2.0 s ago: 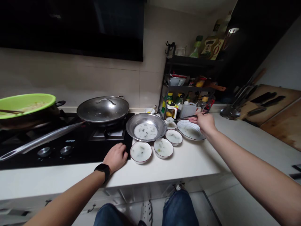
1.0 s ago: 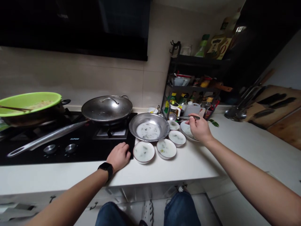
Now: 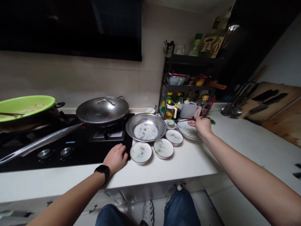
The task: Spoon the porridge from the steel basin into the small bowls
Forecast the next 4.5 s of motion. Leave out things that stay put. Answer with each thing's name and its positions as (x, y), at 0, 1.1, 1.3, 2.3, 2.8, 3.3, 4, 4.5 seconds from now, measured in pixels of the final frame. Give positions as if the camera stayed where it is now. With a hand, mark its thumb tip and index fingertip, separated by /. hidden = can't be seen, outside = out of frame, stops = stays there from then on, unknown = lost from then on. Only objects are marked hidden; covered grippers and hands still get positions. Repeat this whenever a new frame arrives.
small steel ladle: (182, 121) (178, 115) (179, 119) (181, 119) (168, 123) (171, 118) (181, 124) (183, 118)
right hand: (194, 116)/(193, 116) (182, 118)/(179, 119) (186, 118)/(183, 122) (195, 114)/(194, 114) (176, 116)/(176, 117) (177, 122)/(173, 120) (190, 119)/(190, 120) (196, 112)/(195, 112)

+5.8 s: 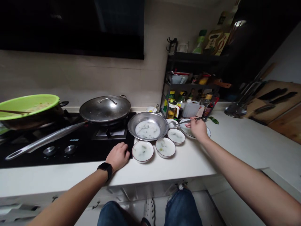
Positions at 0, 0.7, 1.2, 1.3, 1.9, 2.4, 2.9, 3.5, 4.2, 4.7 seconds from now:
small steel ladle: (182, 122) (184, 120) (172, 123) (169, 123) (181, 120) (183, 123) (183, 117) (162, 127) (181, 122) (183, 121)
right hand: (190, 118)/(189, 119) (199, 114)/(198, 113) (179, 116)/(178, 117) (177, 116)/(176, 118) (187, 118)/(185, 117) (193, 119)/(193, 119) (197, 110)/(197, 111) (166, 130)/(162, 129) (188, 118)/(185, 118) (195, 116)/(194, 116)

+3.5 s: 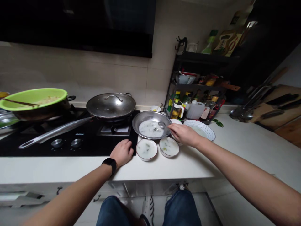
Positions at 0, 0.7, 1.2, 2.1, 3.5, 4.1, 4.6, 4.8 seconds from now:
small steel ladle: (166, 126) (186, 122) (188, 122) (168, 126) (189, 119) (172, 123) (185, 116) (186, 119)
right hand: (170, 130)/(167, 129) (193, 119)/(190, 119) (200, 117)/(199, 117) (172, 129)/(169, 128) (202, 113)/(202, 114) (180, 114)/(179, 116) (190, 117)/(186, 115) (192, 117)/(189, 116)

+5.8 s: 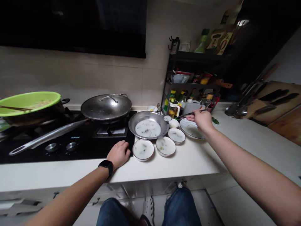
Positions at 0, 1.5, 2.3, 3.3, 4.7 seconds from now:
small steel ladle: (181, 116) (183, 123) (169, 123) hidden (182, 116)
right hand: (192, 110)/(193, 110) (193, 117)/(192, 118) (176, 117)/(174, 118) unknown

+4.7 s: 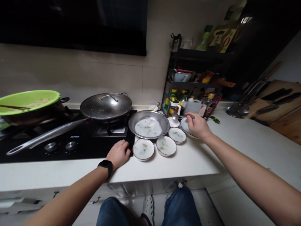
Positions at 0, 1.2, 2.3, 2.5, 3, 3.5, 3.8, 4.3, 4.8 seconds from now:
small steel ladle: (183, 116) (186, 115) (181, 123) (183, 123) (188, 117) (169, 123) (181, 115) (183, 123) (187, 118)
right hand: (187, 117)/(184, 115) (199, 108)/(199, 109) (186, 122)/(183, 121) (192, 120)/(191, 120) (201, 111)/(201, 111) (174, 121)/(172, 121) (188, 118)/(184, 115) (189, 120)/(188, 121) (200, 112)/(201, 113)

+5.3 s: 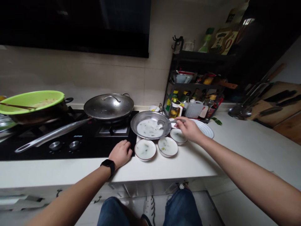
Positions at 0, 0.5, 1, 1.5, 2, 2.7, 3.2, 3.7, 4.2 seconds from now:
small steel ladle: (170, 123) (181, 121) (185, 123) (183, 115) (181, 117) (187, 123) (180, 117) (188, 125) (197, 135)
right hand: (178, 121)/(174, 120) (185, 122)/(181, 121) (195, 118)/(196, 119) (194, 108)/(194, 110) (186, 120)/(182, 117) (199, 119)/(199, 119) (190, 111)/(189, 113) (196, 127)/(192, 125) (210, 132)/(208, 132)

